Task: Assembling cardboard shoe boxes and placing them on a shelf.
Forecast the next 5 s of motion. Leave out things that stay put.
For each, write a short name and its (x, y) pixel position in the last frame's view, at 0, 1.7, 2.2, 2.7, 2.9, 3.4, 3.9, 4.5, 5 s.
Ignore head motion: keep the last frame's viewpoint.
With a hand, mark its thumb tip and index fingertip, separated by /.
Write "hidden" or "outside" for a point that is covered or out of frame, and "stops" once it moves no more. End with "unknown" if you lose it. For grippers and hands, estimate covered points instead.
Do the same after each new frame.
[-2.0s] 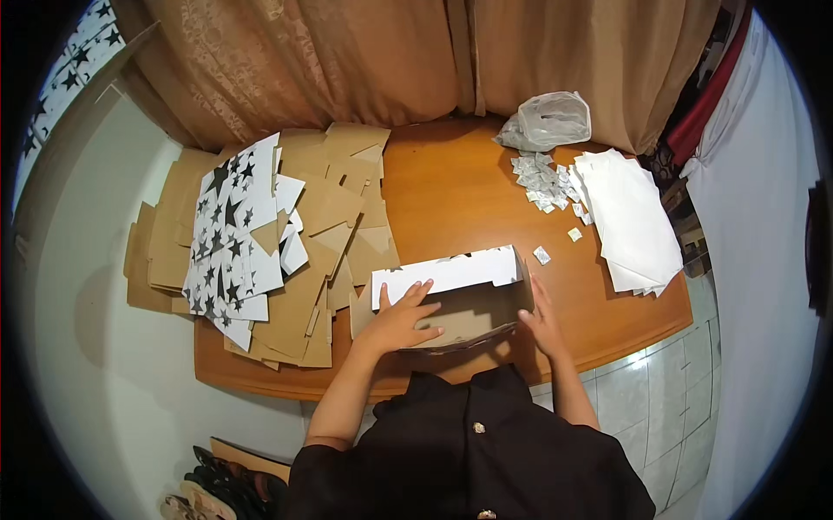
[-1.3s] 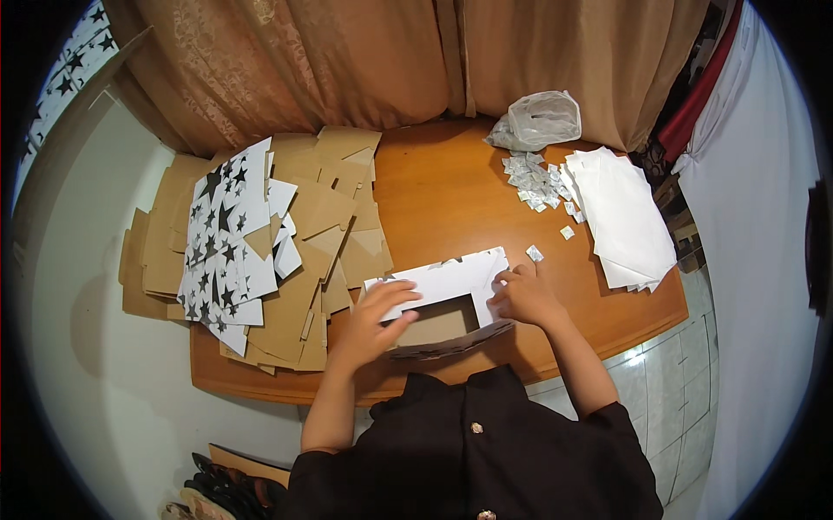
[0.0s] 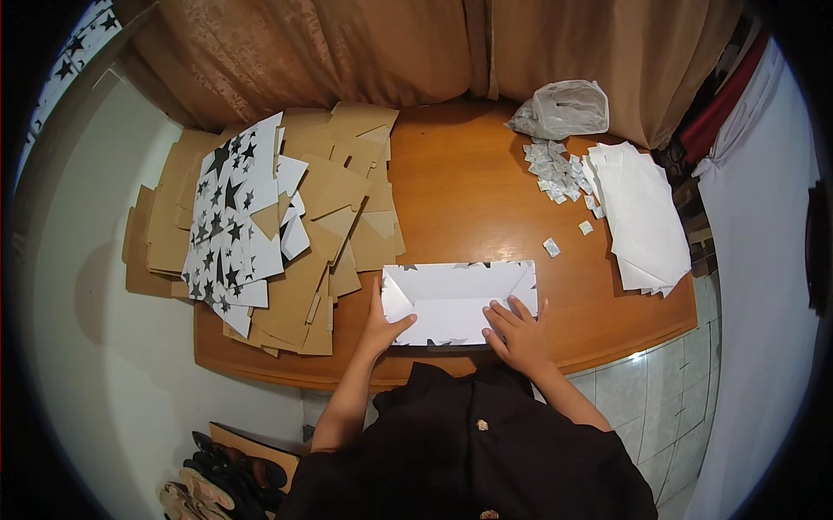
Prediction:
star-patterned shoe box: (458, 305) (473, 266) (472, 256) (471, 249) (470, 244) (473, 241) (483, 214) stops
white tissue paper sheet: (643, 217) (643, 217) (643, 217) (643, 217) (643, 217) (647, 218) (561, 247) (499, 197) (479, 254)
left hand: (415, 317)/(378, 279) (463, 320)/(465, 300) (467, 324)/(462, 312) (404, 285)/(398, 267) (405, 280)/(398, 262) (411, 276)/(403, 261) (520, 309)/(551, 287) (417, 158)/(423, 165) (438, 190)/(421, 176)
right hand: (490, 331)/(490, 311) (538, 248)/(542, 237) (533, 256)/(545, 230) (538, 289)/(538, 293) (577, 260)/(576, 259) (614, 257)/(616, 250) (558, 334)/(546, 324) (583, 280)/(583, 245) (531, 285)/(537, 294)

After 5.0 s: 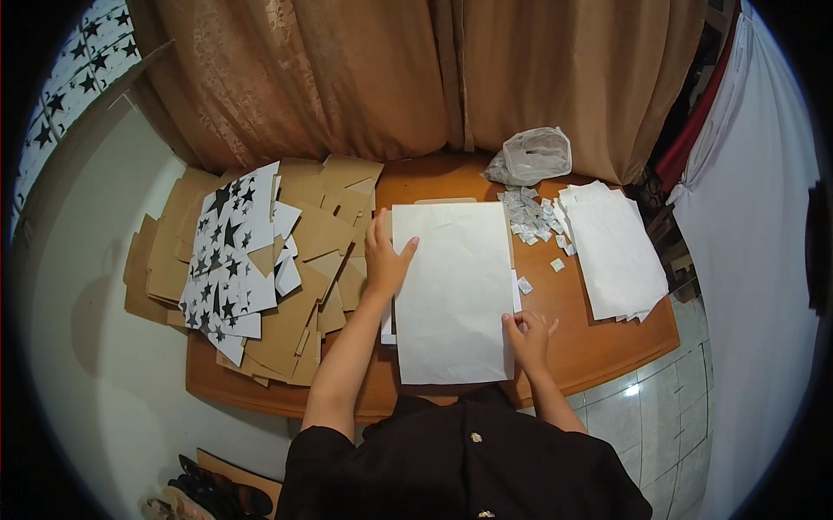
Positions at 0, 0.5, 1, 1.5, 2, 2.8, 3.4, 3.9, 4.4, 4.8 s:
white tissue paper sheet: (453, 292) (456, 296) (457, 290) (457, 288) (454, 289) (451, 291) (456, 312) (454, 308) (455, 305) (451, 315)
small silica gel packet: (525, 285) (525, 285) (525, 285) (527, 285) (528, 298) hidden hidden hidden hidden (463, 305)
left hand: (414, 236)/(400, 224) (464, 326)/(478, 312) (459, 321)/(475, 310) (467, 331)/(469, 315) (449, 324)/(441, 322) (437, 269)/(429, 254) (443, 309)/(444, 309) (423, 294)/(426, 291) (434, 312)/(437, 309) (430, 342)/(442, 321)
right hand: (503, 319)/(510, 328) (512, 317)/(520, 314) (532, 298)/(535, 294) (525, 298)/(533, 289) (524, 305)/(532, 305) (473, 321)/(479, 322) (476, 324)/(479, 324) (495, 307)/(499, 311) (494, 311)/(496, 313) (468, 314)/(475, 313)

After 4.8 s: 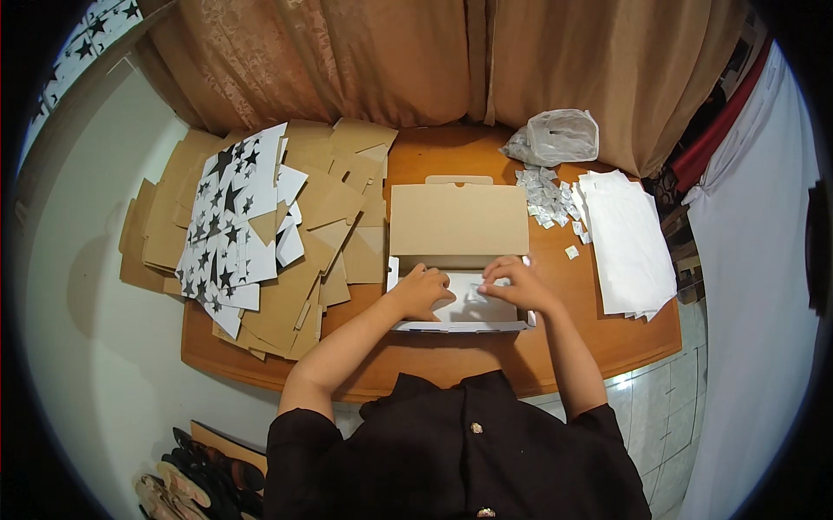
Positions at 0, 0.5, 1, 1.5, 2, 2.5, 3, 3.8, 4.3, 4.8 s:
star-patterned shoe box: (459, 259) (462, 260) (461, 263) (458, 280) stops
left hand: (437, 322)/(451, 300) (425, 301)/(410, 272) (443, 328)/(452, 319) (434, 333)/(443, 327) (438, 339)/(444, 328) (430, 338)/(435, 325) (428, 318)/(433, 305) (443, 317)/(435, 307) (446, 314)/(439, 305) (444, 331)/(444, 307)
right hand: (481, 297)/(488, 297) (517, 248)/(534, 227) (542, 228)/(543, 218) (504, 295)/(528, 282) (488, 316)/(501, 299) (493, 325)/(499, 311) (495, 320)/(495, 310) (463, 319)/(468, 314) (463, 312)/(467, 306) (499, 244)/(507, 228)

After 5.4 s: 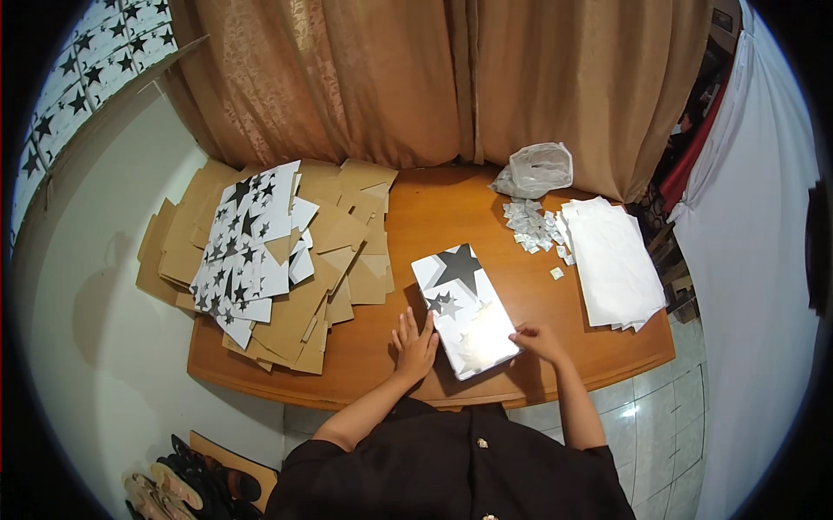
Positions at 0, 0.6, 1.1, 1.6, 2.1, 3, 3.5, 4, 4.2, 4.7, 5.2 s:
star-patterned shoe box: (465, 311) (435, 303) (184, 400) hidden hidden hidden hidden hidden hidden hidden hidden
left hand: (438, 338)/(432, 315) (422, 364)/(394, 335) (250, 517)/(187, 475) unknown
right hand: (512, 339)/(516, 337) (481, 383)/(497, 336) (311, 472)/(283, 439) unknown

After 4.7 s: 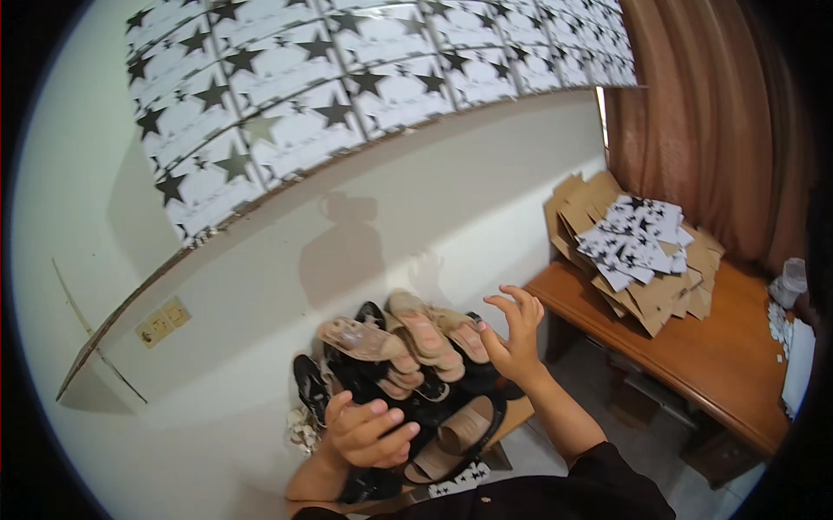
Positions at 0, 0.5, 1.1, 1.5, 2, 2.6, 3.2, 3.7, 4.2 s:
star-patterned shoe box: (634, 234) (634, 234) (634, 234) (648, 219) (649, 214) (646, 211) (716, 240) (730, 280) (760, 292)
left hand: (413, 443)/(421, 435) (613, 391)/(614, 384) (656, 315)/(655, 310) (650, 299)/(652, 278) (631, 253)/(632, 246) (589, 203)/(587, 207) (664, 246)/(662, 241) (681, 279)/(689, 293) (703, 332)/(697, 356)
right hand: (484, 330)/(488, 304) (665, 350)/(671, 335) (665, 312)/(668, 306) (658, 294)/(659, 299) (673, 295)/(672, 293) (675, 281)/(677, 278) (749, 331)/(744, 320) (761, 349)/(753, 345) (777, 345)/(772, 340)

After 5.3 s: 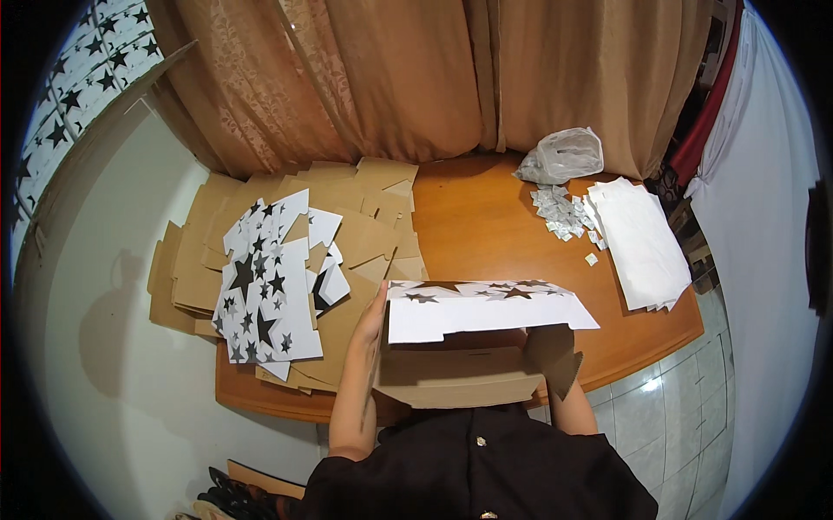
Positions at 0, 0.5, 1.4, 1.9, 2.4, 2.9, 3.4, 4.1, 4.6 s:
star-patterned shoe box: (479, 341) (473, 340) (486, 328) (497, 336) (500, 342) (497, 348) (485, 348) (487, 344) (487, 342)
left hand: (385, 280)/(408, 289) (369, 287)/(382, 300) (393, 307)/(402, 294) (483, 323)/(475, 274) (496, 378)/(515, 307) (475, 358)/(483, 318) (465, 353)/(458, 344) (443, 341)/(422, 306) (430, 327)/(423, 310)
right hand: (525, 317)/(530, 304) (549, 329)/(541, 322) (548, 333)/(566, 301) (576, 343)/(577, 319) (586, 349)/(588, 325) (589, 337)/(581, 319) (537, 345)/(549, 321) (547, 372)/(555, 335) (529, 388)/(551, 339)

